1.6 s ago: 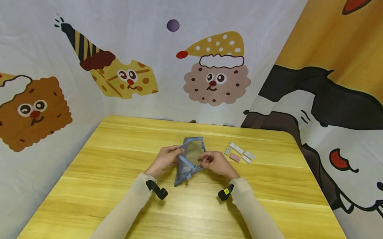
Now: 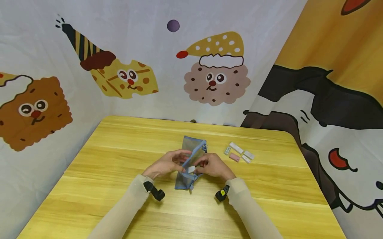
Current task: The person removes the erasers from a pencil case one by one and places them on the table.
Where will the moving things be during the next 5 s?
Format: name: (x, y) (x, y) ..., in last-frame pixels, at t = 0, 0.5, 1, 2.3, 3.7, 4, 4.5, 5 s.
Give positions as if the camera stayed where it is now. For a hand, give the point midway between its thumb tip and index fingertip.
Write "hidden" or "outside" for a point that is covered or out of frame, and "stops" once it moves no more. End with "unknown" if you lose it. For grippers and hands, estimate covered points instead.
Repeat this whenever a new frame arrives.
long white eraser: (192, 169) (193, 167) (194, 164) (216, 152) (233, 162) stops
right hand: (195, 170) (196, 168) (200, 164) (224, 154) (243, 166) (242, 170) (242, 169) (244, 166)

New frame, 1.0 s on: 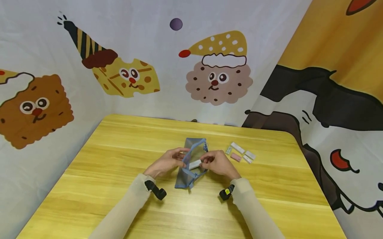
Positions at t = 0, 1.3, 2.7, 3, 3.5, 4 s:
long white eraser: (196, 164) (217, 152) (235, 162) stops
right hand: (202, 164) (226, 154) (244, 166) (244, 170) (244, 170) (245, 166)

